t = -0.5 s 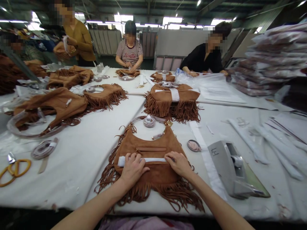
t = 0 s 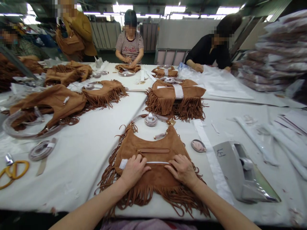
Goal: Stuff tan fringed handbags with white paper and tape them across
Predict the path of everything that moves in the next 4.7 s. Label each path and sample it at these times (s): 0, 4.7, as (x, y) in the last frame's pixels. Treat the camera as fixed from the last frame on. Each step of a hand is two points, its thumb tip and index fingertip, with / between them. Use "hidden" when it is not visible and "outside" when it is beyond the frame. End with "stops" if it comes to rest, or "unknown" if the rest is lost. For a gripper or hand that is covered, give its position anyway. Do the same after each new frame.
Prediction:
translucent white paper band: (212, 161) (226, 147)
left hand: (148, 167)/(143, 163) (156, 165)/(159, 161)
right hand: (167, 165)/(170, 164) (234, 123)/(229, 127)

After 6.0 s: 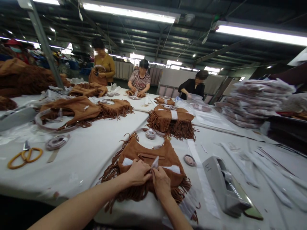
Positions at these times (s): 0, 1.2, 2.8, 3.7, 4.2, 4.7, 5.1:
tan fringed handbag: (149, 167) (150, 168) (153, 161) (152, 162) (152, 163) stops
folded white paper strip: (151, 166) (151, 165) (154, 160) (153, 162) (153, 163) (153, 165) (153, 166)
translucent white paper band: (156, 164) (147, 188) hidden hidden (145, 195) (154, 205) (154, 208)
left hand: (152, 175)/(150, 172) (144, 172)/(149, 169) (142, 166)/(153, 163) (141, 167)/(152, 166) (142, 173)/(153, 169) (141, 173)/(152, 170) (142, 178)/(153, 171)
right hand: (155, 170)/(153, 172) (153, 196)/(146, 192) unknown

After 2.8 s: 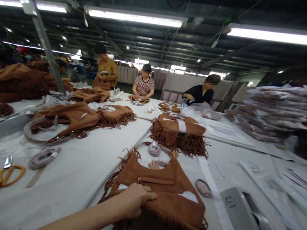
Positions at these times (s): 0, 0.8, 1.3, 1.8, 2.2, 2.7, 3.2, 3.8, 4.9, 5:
folded white paper strip: (157, 193) (155, 195) (155, 196) (155, 198) (156, 200) (155, 200) (156, 198) (155, 198) (156, 198) (157, 196)
left hand: (140, 204)/(155, 198) (140, 203)/(154, 201) (140, 212)/(155, 205) (140, 212)/(154, 206) (140, 220)/(155, 207) outside/(155, 206) outside/(155, 206) outside/(155, 206) outside/(155, 207) (146, 226)/(155, 210)

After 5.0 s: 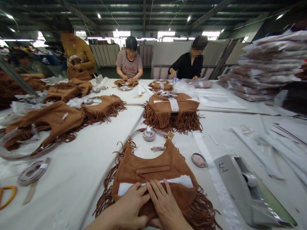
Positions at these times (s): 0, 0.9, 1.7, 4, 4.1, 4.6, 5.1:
translucent white paper band: hidden (151, 149) (149, 145) hidden outside outside outside
left hand: (147, 214)/(155, 197) (150, 147)/(150, 146) (154, 141)/(154, 139) unknown
right hand: (147, 221)/(148, 184) (154, 199)/(149, 184) (150, 216)/(147, 183) (143, 212)/(142, 182) (142, 212)/(142, 182) (142, 216)/(142, 186) (147, 218)/(148, 185)

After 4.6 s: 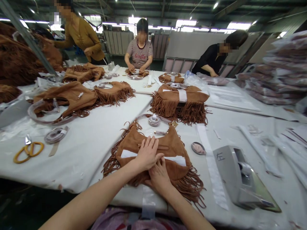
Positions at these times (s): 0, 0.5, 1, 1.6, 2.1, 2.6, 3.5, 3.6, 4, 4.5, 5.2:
tan fringed handbag: (153, 158) (153, 156) (154, 156) (153, 156) (152, 154) (152, 154) (149, 153) (149, 153) (149, 153) (152, 154) (149, 155)
translucent white paper band: (149, 201) (149, 201) (149, 201) (149, 201) (151, 134) (152, 135) (154, 132) (154, 133) (156, 135) (155, 128) (153, 132)
left hand: (161, 153)/(158, 140) (153, 158)/(151, 145) (152, 158)/(151, 146) (153, 158)/(151, 146) (153, 157)/(151, 145) (153, 157)/(151, 145) (152, 157)/(149, 148) (152, 157)/(149, 149) (153, 158)/(150, 141) (156, 160)/(151, 140) (155, 160)/(151, 140)
right hand: (142, 179)/(144, 158) (146, 181)/(149, 158) (147, 179)/(151, 158) (158, 143)/(156, 138) (150, 130)/(152, 131) (150, 131)/(150, 134) (153, 124)/(153, 127) (152, 127)/(152, 129) (154, 131)/(154, 134) (154, 119)/(155, 123) (152, 124)/(153, 129)

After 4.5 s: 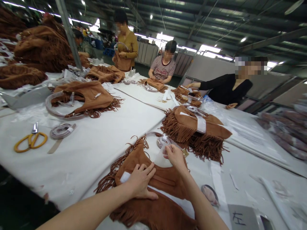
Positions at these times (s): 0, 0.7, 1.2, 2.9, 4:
translucent white paper band: (163, 153) (160, 159) (155, 179) (154, 190) (147, 204)
left hand: (158, 199)/(157, 169) (158, 200)/(156, 168) (153, 195)/(153, 170) (153, 192)/(170, 197) (142, 226)/(151, 204)
right hand: (166, 146)/(166, 150) (164, 154)/(164, 159) (155, 197)/(152, 192) (152, 161)/(155, 153) outside

